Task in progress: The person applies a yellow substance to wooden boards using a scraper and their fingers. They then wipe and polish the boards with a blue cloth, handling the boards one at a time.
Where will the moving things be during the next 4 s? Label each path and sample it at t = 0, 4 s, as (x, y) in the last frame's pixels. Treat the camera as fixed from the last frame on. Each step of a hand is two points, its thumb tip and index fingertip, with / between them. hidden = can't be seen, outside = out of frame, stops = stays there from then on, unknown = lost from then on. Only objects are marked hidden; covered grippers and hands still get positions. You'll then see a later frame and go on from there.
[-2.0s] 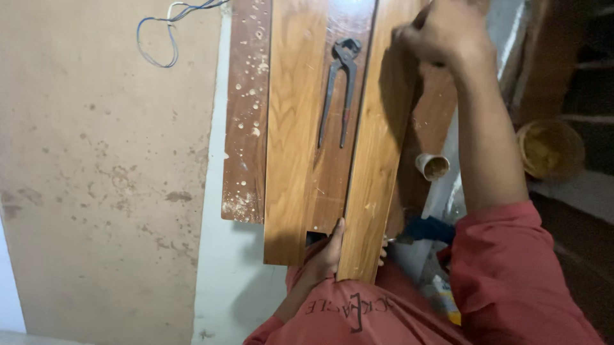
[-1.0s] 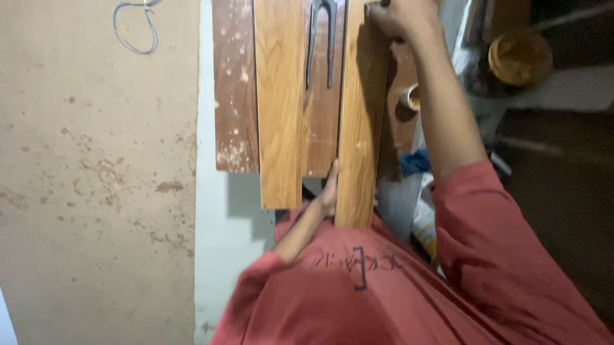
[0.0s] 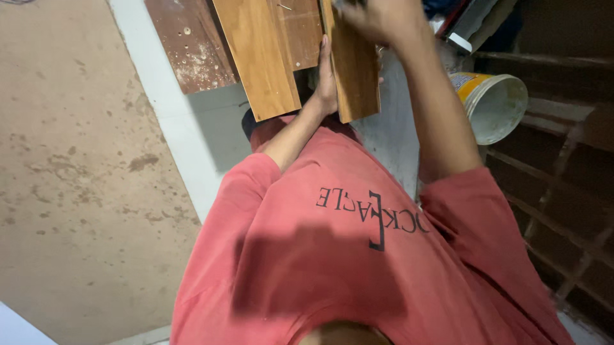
wooden board: (355, 62) outside
metal scraper: (341, 6) (530, 126)
right hand: (339, 7)/(357, 1) (542, 144)/(538, 110)

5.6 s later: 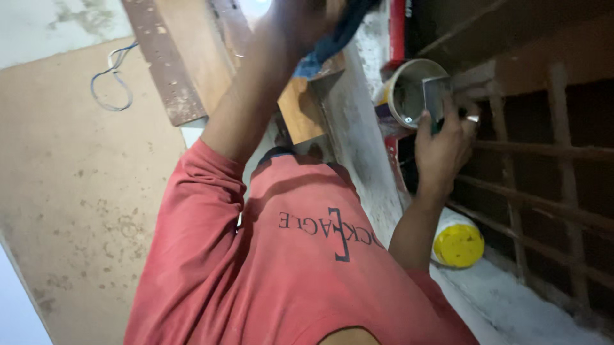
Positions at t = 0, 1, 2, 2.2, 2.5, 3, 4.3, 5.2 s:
wooden board: (300, 110) (298, 68) (224, 39) (213, 51) (198, 45) (179, 12) (190, 38) outside
blue cloth: (334, 40) (400, 135) (278, 174) (269, 153) (257, 133) (246, 296) (217, 210) (220, 106)
left hand: outside (293, 98)/(304, 115) (209, 13)/(232, 34) (187, 6)/(211, 31) outside/(166, 22) (157, 18)/outside (149, 16)/outside (157, 26)/outside
right hand: (425, 115)/(449, 93) (399, 141)/(432, 125) (242, 190)/(282, 174) (236, 175)/(273, 155) (222, 156)/(260, 128) (240, 329)/outside (181, 259)/(189, 259) (203, 83)/(217, 81)

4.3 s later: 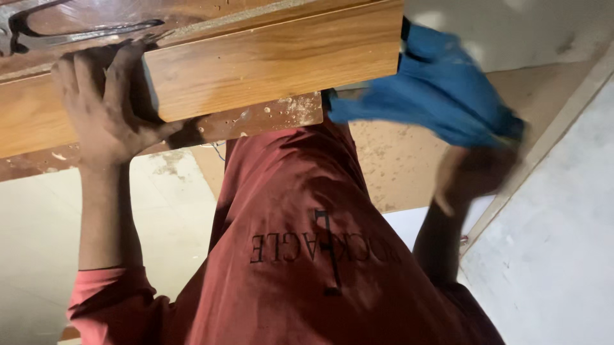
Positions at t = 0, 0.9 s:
wooden board: (211, 79) (66, 106)
blue cloth: (436, 88) (331, 54)
left hand: (186, 125)/(129, 53) (198, 118)/(140, 51)
right hand: (493, 146)/(493, 137) (278, 72)/(281, 49)

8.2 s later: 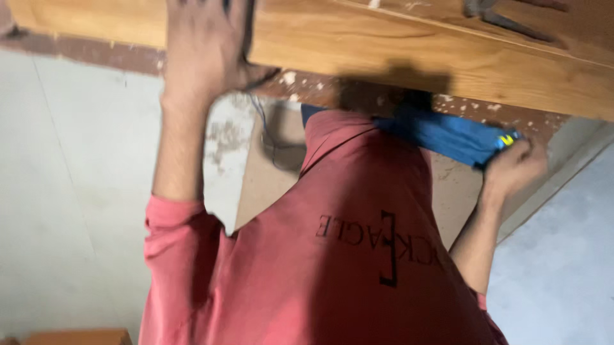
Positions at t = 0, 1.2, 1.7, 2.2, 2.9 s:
wooden board: (331, 46) (307, 58) (379, 26) (336, 59) (282, 102)
blue cloth: (451, 136) (494, 131) (570, 189) (484, 163) (496, 100)
left hand: (284, 77)/outside (282, 65)/(264, 26) (296, 62)/outside unknown
right hand: (518, 146)/(512, 134) (509, 113)/(530, 88) (569, 178)/(612, 156) (543, 169)/(566, 139) (471, 114)/(505, 88)

